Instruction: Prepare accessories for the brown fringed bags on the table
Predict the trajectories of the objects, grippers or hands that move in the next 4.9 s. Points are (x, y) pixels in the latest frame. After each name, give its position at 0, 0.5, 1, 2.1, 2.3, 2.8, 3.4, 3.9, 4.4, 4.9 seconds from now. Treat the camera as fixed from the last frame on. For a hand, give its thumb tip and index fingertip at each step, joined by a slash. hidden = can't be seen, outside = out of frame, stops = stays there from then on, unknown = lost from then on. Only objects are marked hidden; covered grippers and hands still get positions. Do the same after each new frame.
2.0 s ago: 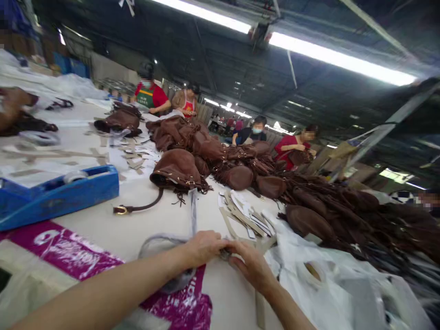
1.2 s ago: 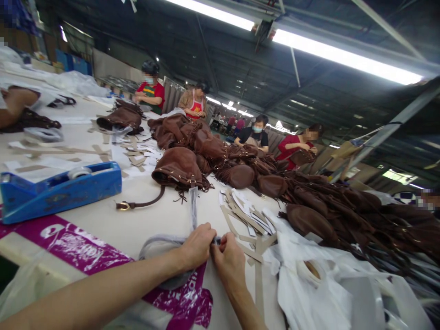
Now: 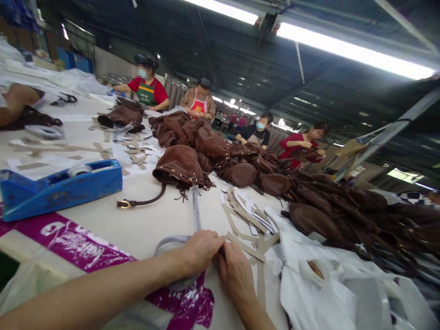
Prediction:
gray paper-wrapped bag strap: (186, 242) (187, 241) (192, 239) (215, 258) (221, 254) (223, 247) (225, 252) stops
left hand: (210, 250)/(220, 247) (217, 254)/(216, 253) (217, 250)/(222, 251) (222, 256)/(223, 258) (212, 250)/(219, 250) (216, 245)/(217, 249) (221, 251)/(223, 253) (214, 242)/(216, 247) (223, 255)/(220, 255) (218, 248)/(224, 250)
right hand: (221, 252)/(219, 253) (227, 255)/(222, 259) (226, 252)/(222, 254) (234, 265)/(223, 264) (229, 265)/(228, 270) (224, 255)/(227, 235) (233, 254)/(232, 241) (233, 264)/(231, 270) (236, 263)/(228, 267) (229, 258)/(229, 245)

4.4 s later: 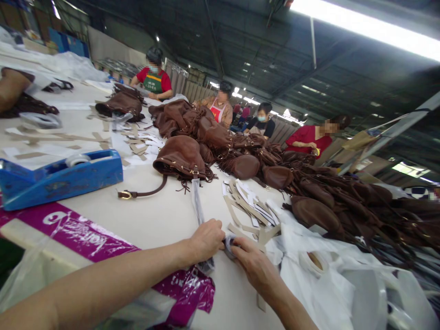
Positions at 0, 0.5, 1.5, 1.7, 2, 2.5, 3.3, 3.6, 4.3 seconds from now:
gray paper-wrapped bag strap: (228, 243) (227, 241) (229, 259) (236, 261) (235, 254) (239, 256) (226, 252) (224, 246) (223, 236)
left hand: (223, 246)/(220, 246) (219, 240)/(224, 242) (213, 247)/(215, 242) (227, 260)/(227, 259) (221, 259)/(228, 258) (228, 270)/(243, 269) (217, 256)/(230, 250) (221, 255)/(224, 254) (211, 245)/(223, 244)
right hand: (236, 255)/(228, 258) (229, 250)/(229, 237) (243, 277)/(238, 266) (243, 274)/(242, 256) (237, 257)/(239, 248) (247, 259)/(247, 247) (232, 262)/(232, 257) (231, 256)/(227, 250) (222, 243)/(225, 243)

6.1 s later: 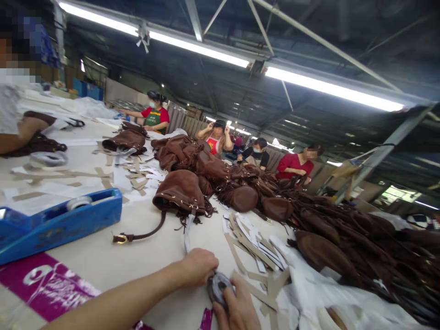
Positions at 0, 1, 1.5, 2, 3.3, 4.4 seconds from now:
gray paper-wrapped bag strap: (219, 286) (214, 275) (215, 275) (215, 280) (208, 256) (212, 262)
left hand: (211, 274)/(211, 275) (204, 272)/(214, 266) (209, 275)/(214, 273) (205, 271)/(210, 273) (199, 251)/(207, 247) unknown

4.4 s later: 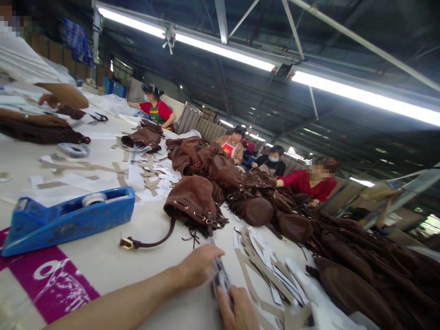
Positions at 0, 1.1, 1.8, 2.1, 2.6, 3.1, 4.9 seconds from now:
gray paper-wrapped bag strap: (221, 280) (222, 296) (223, 278) (218, 267) (217, 262) (221, 267) (230, 245)
right hand: (220, 288)/(224, 303) (226, 288)/(221, 307) (220, 251)/(220, 279) (218, 242)/(215, 261) (232, 245)/(229, 249) (235, 258)/(236, 253) unknown

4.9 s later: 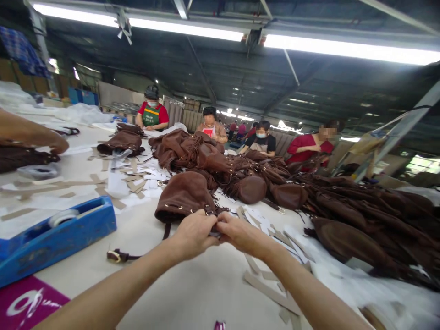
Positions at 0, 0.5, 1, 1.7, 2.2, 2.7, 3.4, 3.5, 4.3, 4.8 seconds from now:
gray paper-wrapped bag strap: (215, 231) (214, 225) (201, 220) (200, 221) (200, 221) (201, 222) (202, 223) (205, 225) stops
beige paper strip: hidden hidden (243, 246) (222, 248) (217, 240) (217, 240) (218, 249) (220, 251) (206, 240) (199, 223)
left hand: (224, 240)/(218, 237) (210, 232)/(210, 235) (198, 214)/(202, 223) (198, 216)/(199, 223) (197, 217)/(199, 224) (198, 218)/(197, 225) (201, 220)/(201, 228) (202, 222)/(202, 230) (204, 234)/(198, 238) (203, 233)/(199, 238)

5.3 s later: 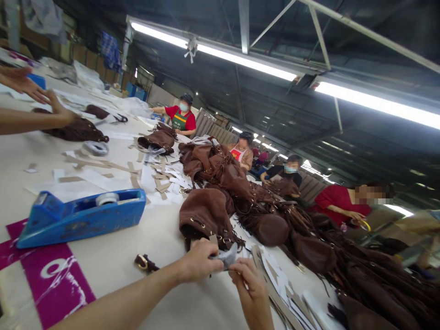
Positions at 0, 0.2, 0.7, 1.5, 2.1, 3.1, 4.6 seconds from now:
gray paper-wrapped bag strap: (227, 258) (221, 252) (211, 265) (208, 264) (209, 265) (209, 266) (209, 262)
beige paper strip: (216, 247) (214, 238) (212, 259) (207, 260) (209, 262) (207, 267) (207, 261)
left hand: (222, 263)/(214, 265) (219, 258)/(214, 262) (207, 268)/(210, 265) (204, 268)/(209, 258) (206, 268)/(208, 262) (209, 268)/(210, 267) (209, 267)/(209, 263)
right hand: (230, 270)/(227, 272) (226, 262)/(221, 265) (215, 262)/(214, 270) (211, 262)/(211, 267) (214, 260)/(210, 263) (212, 282)/(205, 284) (218, 267)/(210, 256)

